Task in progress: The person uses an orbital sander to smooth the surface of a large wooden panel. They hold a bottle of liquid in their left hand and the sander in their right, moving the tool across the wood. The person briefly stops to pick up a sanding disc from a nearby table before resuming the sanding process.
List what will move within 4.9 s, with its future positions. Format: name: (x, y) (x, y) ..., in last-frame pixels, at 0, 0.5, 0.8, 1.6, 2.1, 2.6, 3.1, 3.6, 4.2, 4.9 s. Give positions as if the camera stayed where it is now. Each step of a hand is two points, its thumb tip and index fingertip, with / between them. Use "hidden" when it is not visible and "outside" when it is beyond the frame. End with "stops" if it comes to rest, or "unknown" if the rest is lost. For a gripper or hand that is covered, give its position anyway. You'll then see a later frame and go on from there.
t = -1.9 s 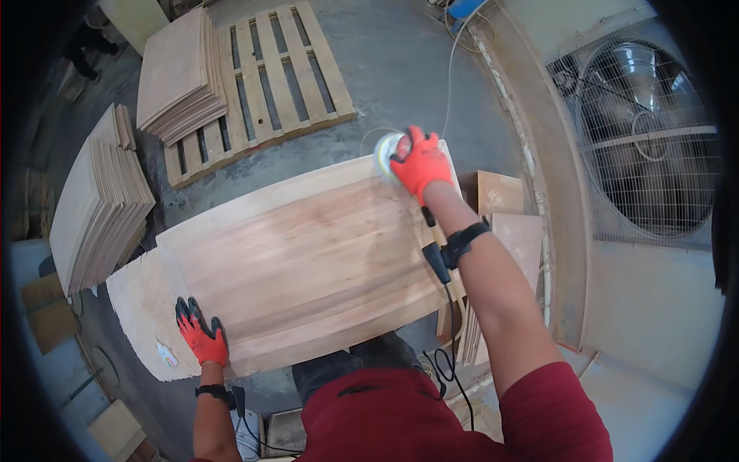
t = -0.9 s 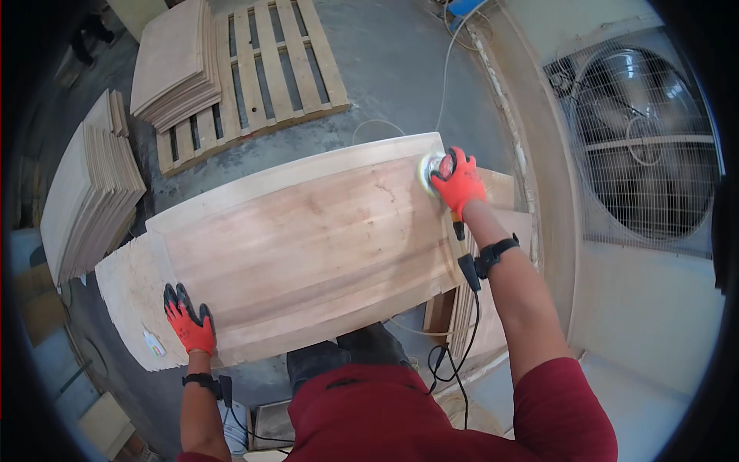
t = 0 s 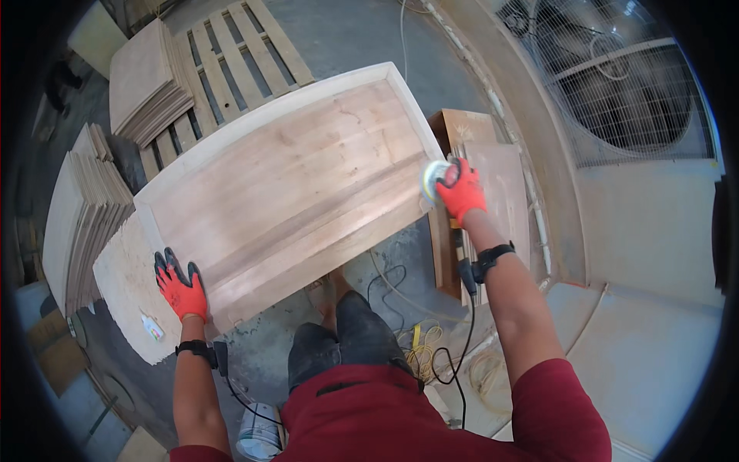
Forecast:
orbital sander with red top and yellow pad: (442, 178) (441, 175) (434, 153) (374, 213) (280, 258) (350, 224) (250, 286) (385, 214) (358, 169) (392, 116)
right hand: (437, 185)/(457, 159) (434, 179)/(455, 158) (427, 159)/(449, 136) (372, 226)/(384, 190) (291, 284)/(278, 250) (347, 238)/(358, 201) (263, 307)/(240, 281) (386, 230)/(395, 192) (352, 179)/(365, 148) (385, 124)/(402, 98)

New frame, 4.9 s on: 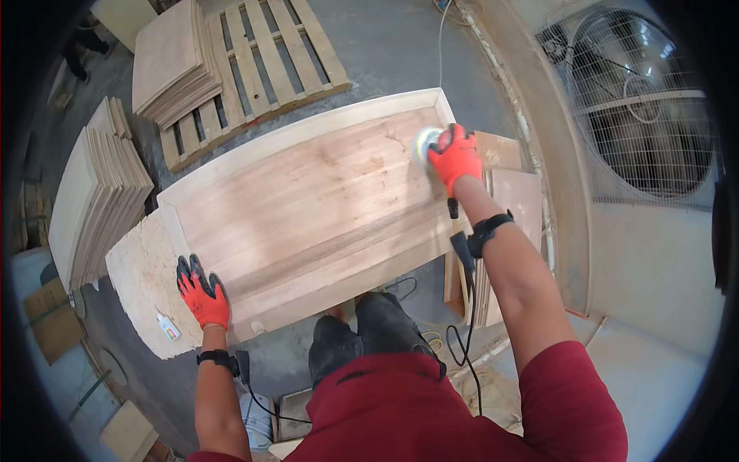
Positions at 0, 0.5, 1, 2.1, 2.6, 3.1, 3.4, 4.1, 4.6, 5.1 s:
orbital sander with red top and yellow pad: (435, 146) (390, 120) (389, 111) (243, 180) (233, 164) (416, 108) (399, 139) (397, 139) (384, 178) (410, 173)
left hand: (210, 282)/(193, 259) (215, 288)/(194, 271) (220, 291)/(197, 273) (222, 280)/(200, 258) (225, 278)/(200, 257) (221, 283)/(198, 264) (222, 284)/(201, 267) (219, 279)/(198, 259) stops
right hand: (427, 153)/(447, 129) (394, 126)/(409, 97) (384, 117)/(396, 90) (246, 193)/(243, 156) (235, 170)/(238, 145) (413, 108)/(436, 87) (395, 146)/(414, 115) (385, 146)/(409, 114) (384, 185)/(402, 147) (400, 182)/(425, 150)

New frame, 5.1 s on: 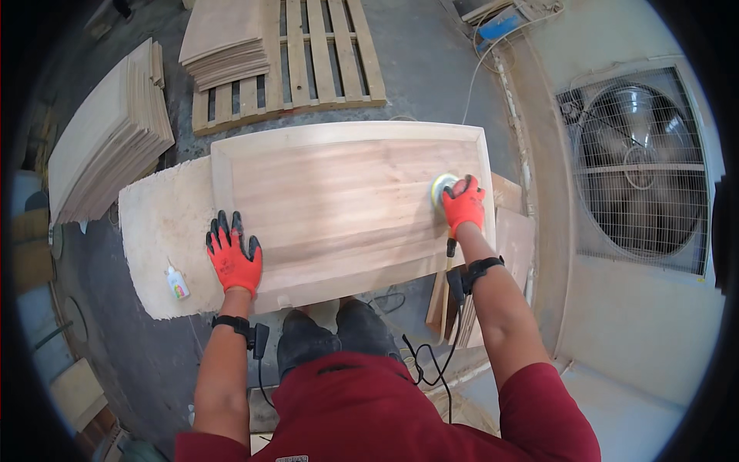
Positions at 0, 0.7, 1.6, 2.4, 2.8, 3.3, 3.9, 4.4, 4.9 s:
orbital sander with red top and yellow pad: (448, 191) (366, 176) (416, 196) (265, 155) (417, 122) (485, 188) (395, 259) (262, 297) (211, 195)
left hand: (251, 244)/(234, 220) (252, 244)/(233, 216) (260, 285)/(232, 269) (256, 283)/(229, 267) (240, 300)/(213, 282) (225, 299)/(201, 281) (245, 282)/(217, 267) (235, 323)/(228, 312) (260, 300)/(256, 295)
right hand: (439, 196)/(464, 175) (372, 184)/(389, 154) (410, 200)/(432, 174) (269, 169)/(270, 138) (417, 127)/(430, 113) (481, 196)/(499, 176) (391, 276)/(406, 242) (275, 311)/(254, 284) (215, 200)/(210, 171)

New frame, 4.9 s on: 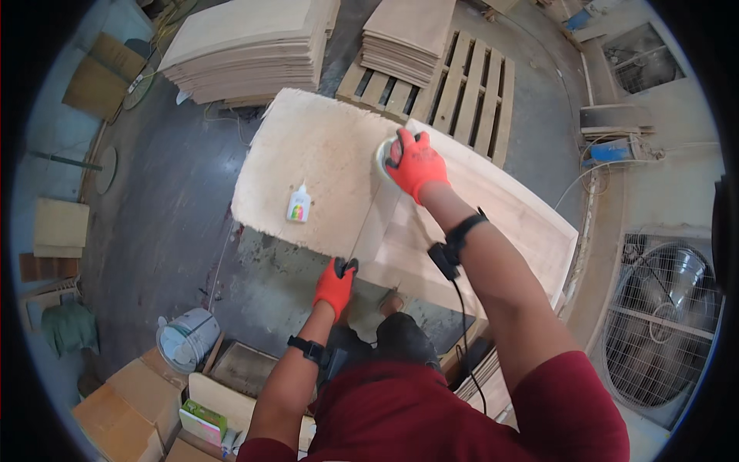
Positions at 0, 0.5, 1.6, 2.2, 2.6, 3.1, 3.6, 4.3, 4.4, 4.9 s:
orbital sander with red top and yellow pad: (390, 156) (491, 162) (538, 263) (555, 274) (549, 265) (548, 285) (546, 270) (542, 233) (515, 217) (549, 218)
left hand: (350, 269)/(344, 263) (326, 264)/(328, 271) (313, 252)/(310, 255) (360, 235)/(351, 202) (376, 228)/(373, 198) (373, 230)/(369, 202) (375, 233)/(370, 205) (379, 238)/(368, 206) stops
right hand: (393, 162)/(403, 138) (490, 166)/(504, 156) (532, 268)/(550, 257) (552, 275)/(569, 273) (546, 269)/(563, 260) (541, 292)/(559, 280) (540, 276)/(557, 264) (540, 236)/(555, 225) (516, 225)/(524, 209) (549, 220)/(561, 212)

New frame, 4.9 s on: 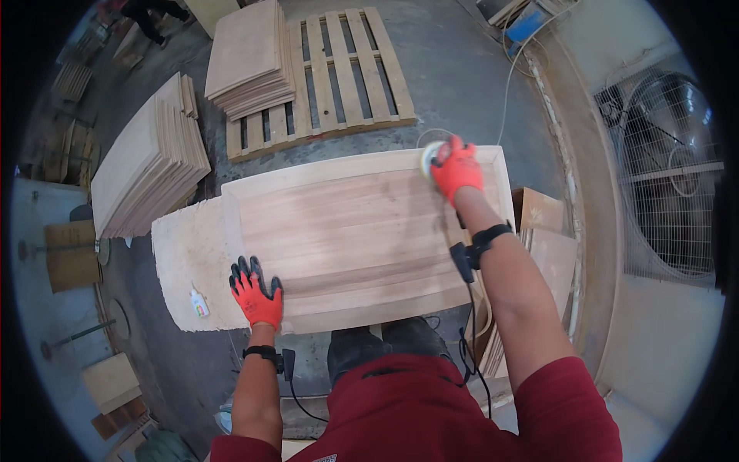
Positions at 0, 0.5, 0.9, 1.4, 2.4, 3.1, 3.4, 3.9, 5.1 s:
orbital sander with red top and yellow pad: (438, 158) (433, 151) (508, 208) (464, 289) (250, 318) (251, 340) (208, 245) (236, 107) hidden
small white glue bottle: (199, 304) (199, 304) (199, 304) (199, 304) (199, 304) (203, 301) (205, 304) (208, 305) (209, 275)
left hand: (277, 289)/(252, 269) (271, 291)/(250, 271) (262, 288)/(243, 268) (264, 279)/(245, 263) (212, 319)/(191, 309) (214, 310)/(198, 298) (213, 316)/(198, 303) (214, 319)/(203, 308) (212, 279)/(216, 273)
right hand: (436, 161)/(451, 140) (433, 156)/(448, 134) (503, 215)/(524, 194) (457, 302)/(477, 273) (257, 335)/(241, 318) (262, 354)/(243, 339) (212, 265)/(208, 224) (214, 101)/(225, 73) unknown

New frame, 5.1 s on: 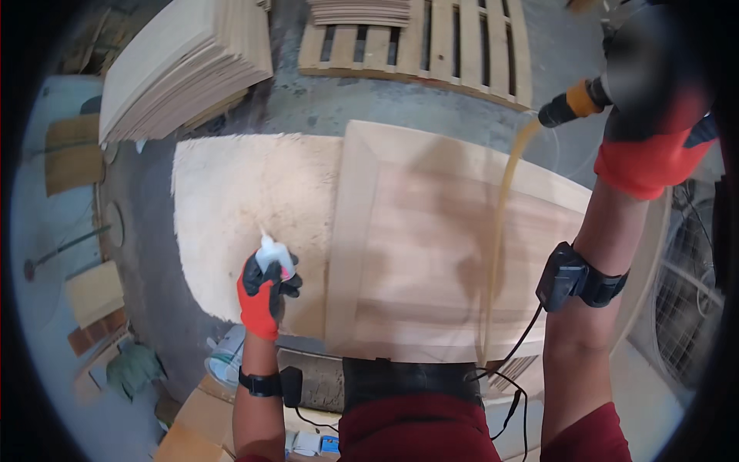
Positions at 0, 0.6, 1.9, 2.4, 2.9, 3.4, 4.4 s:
orbital sander with red top and yellow pad: hidden (682, 149) (659, 307) (640, 339) (648, 342) (626, 348) (573, 380)
small white glue bottle: (274, 258) (395, 257) (463, 244) (475, 243) (470, 238) (500, 265) (576, 343)
left hand: (275, 259)/(279, 246) (385, 264)/(384, 245) (440, 230)/(442, 226) (461, 224)/(457, 219) (457, 222)/(452, 213) (484, 253)/(475, 244) (561, 348)/(566, 335)

